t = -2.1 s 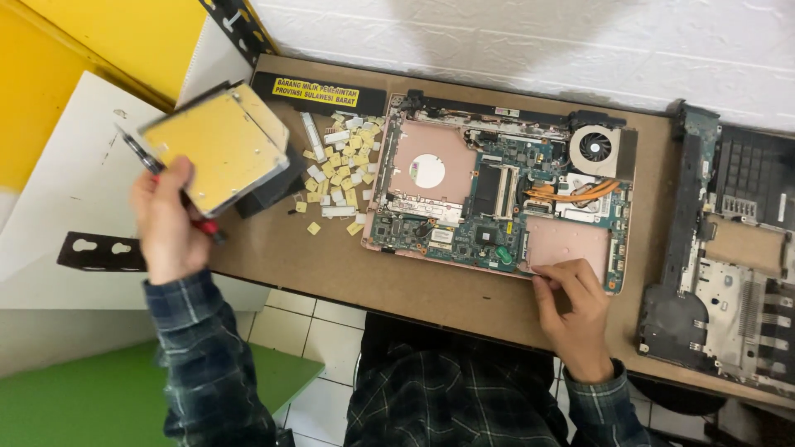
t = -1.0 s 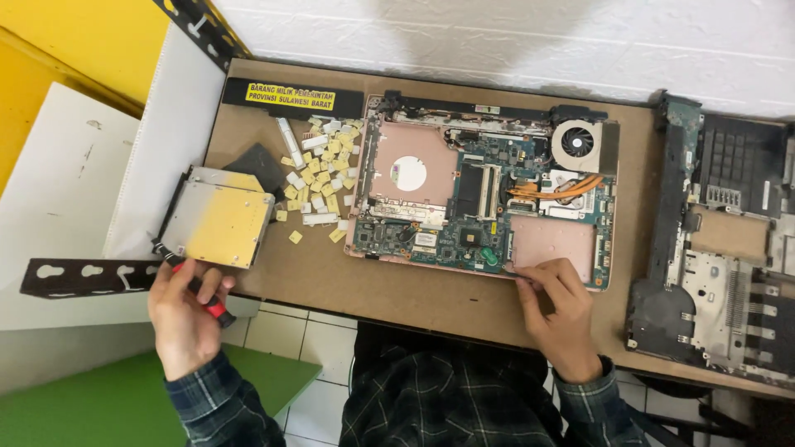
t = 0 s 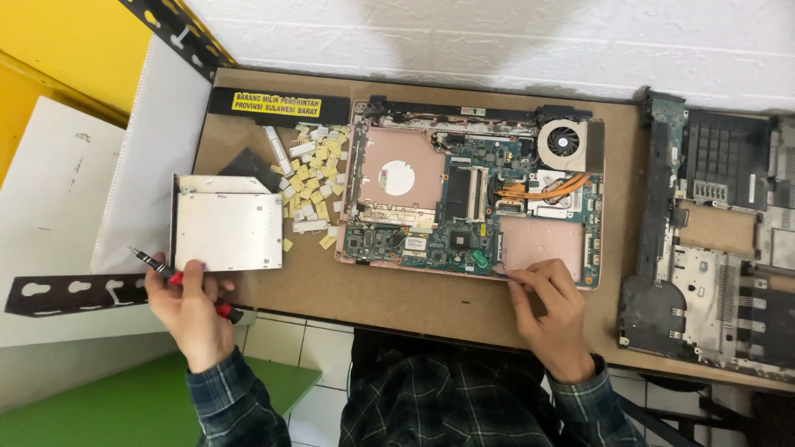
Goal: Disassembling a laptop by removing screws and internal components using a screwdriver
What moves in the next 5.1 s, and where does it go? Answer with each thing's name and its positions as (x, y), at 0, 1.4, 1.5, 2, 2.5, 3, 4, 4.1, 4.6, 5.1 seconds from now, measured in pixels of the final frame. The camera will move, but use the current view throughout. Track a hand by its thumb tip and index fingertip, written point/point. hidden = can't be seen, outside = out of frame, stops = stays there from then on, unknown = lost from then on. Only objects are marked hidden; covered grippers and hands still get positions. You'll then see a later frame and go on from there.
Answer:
red and black screwdriver: (184, 282) (467, 309) (471, 310) (343, 274) (230, 140) (156, 116) (336, 212) (330, 209) (237, 210) (229, 212)
dark grey cloth: (250, 168) (250, 168) (250, 168) (250, 168) (256, 170) (217, 137) (381, 224) (382, 222) (284, 197) (275, 205)
black cloth: hidden hidden hidden hidden hidden hidden (394, 276) (402, 265) (531, 246) (535, 251)
left hand: (195, 261)/(173, 259) (460, 313)/(459, 307) (463, 318)/(461, 308) (349, 285)/(345, 275) (261, 168)/(233, 160) (197, 113)/(181, 105) (368, 192)/(365, 189) (359, 189)/(359, 183) (244, 180)/(246, 185) (239, 185)/(237, 189)
right hand: (513, 279)/(509, 272) (503, 278)/(508, 266) (504, 278)/(507, 266) (504, 279)/(507, 268) (507, 279)/(508, 268) (505, 277)/(504, 270) (401, 257)/(387, 215) (423, 250)/(407, 229) (564, 262)/(548, 243) (562, 257)/(544, 229)

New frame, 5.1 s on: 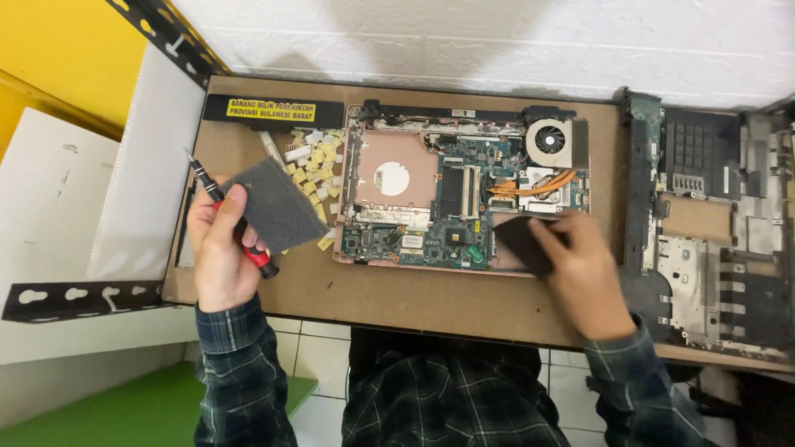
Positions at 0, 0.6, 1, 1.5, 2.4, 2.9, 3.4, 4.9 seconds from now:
red and black screwdriver: (231, 214) (239, 220) (396, 233) (434, 251) (462, 271) (477, 283) (488, 301) (477, 292)
dark grey cloth: (276, 206) (281, 222) (433, 216) (481, 226) (519, 255) (493, 270) (401, 208) (407, 174)
black cloth: (528, 243) (539, 272) (490, 259) (489, 253) (218, 146) (235, 161) stops
left hand: (240, 187)/(238, 192) (257, 190)/(252, 185) (411, 221)/(426, 220) (479, 275)/(471, 247) (265, 153)/(264, 138) (475, 273)/(468, 209) (395, 222)/(388, 201) (392, 193)/(401, 178)
right hand: (554, 250)/(535, 224) (568, 292)/(530, 250) (498, 258)/(500, 234) (498, 256)/(488, 237) (528, 254)/(520, 245) (478, 303)/(483, 289) (511, 300)/(513, 292) (540, 266)/(545, 243)

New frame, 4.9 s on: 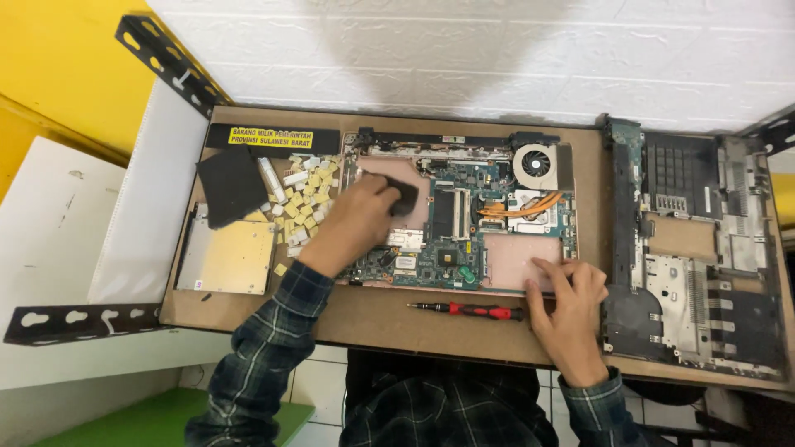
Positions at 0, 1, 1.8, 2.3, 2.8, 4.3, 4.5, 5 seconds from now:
dark grey cloth: (399, 196) (553, 184) (547, 179) (550, 170) (553, 160) (514, 178) (519, 192) (515, 191)
left hand: (385, 214)/(394, 200) (525, 177)/(533, 189) (528, 171)/(532, 181) (539, 170)/(537, 182) (540, 158)/(555, 158) (519, 164)/(529, 163) (532, 179)/(522, 168) (528, 173)/(551, 156)

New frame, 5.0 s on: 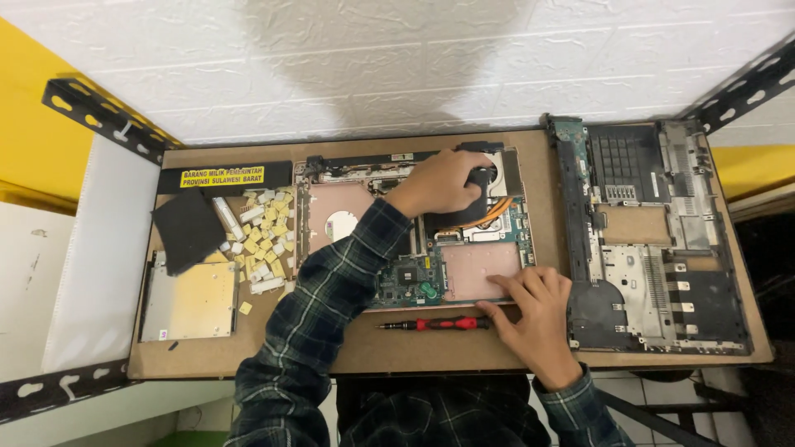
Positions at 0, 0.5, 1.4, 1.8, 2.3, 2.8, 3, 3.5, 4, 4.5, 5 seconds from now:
dark grey cloth: (462, 202) (462, 204) (489, 178) (522, 212) (509, 238) (441, 234) (408, 222) (482, 246) (515, 231) hidden hidden
left hand: (470, 184)/(492, 165) (476, 190)/(462, 185) (486, 184)/(483, 174) (518, 230)/(515, 224) (494, 240)/(520, 242) (424, 240)/(440, 239) (409, 209)/(418, 196) (457, 250)/(471, 244) (504, 227)/(508, 232) (509, 232)/(506, 229) (297, 164)/(316, 144)

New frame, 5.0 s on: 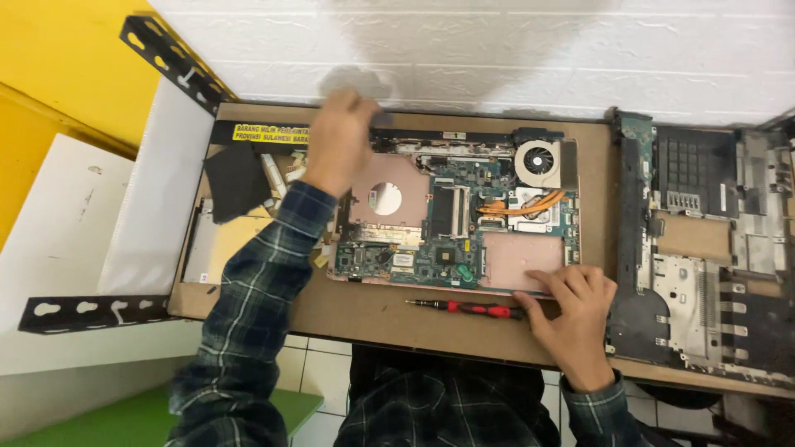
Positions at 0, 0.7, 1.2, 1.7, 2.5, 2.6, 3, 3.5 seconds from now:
dark grey cloth: hidden (342, 136) (407, 207) (422, 196) (437, 218) (439, 217) (441, 221) (373, 172)
left hand: (352, 127)/(374, 109) (334, 135)/(347, 119) (396, 211)/(408, 215) (413, 212)/(425, 198) (431, 211)/(436, 205) (429, 219)/(436, 214) (434, 214)/(435, 222) (371, 172)/(388, 161)

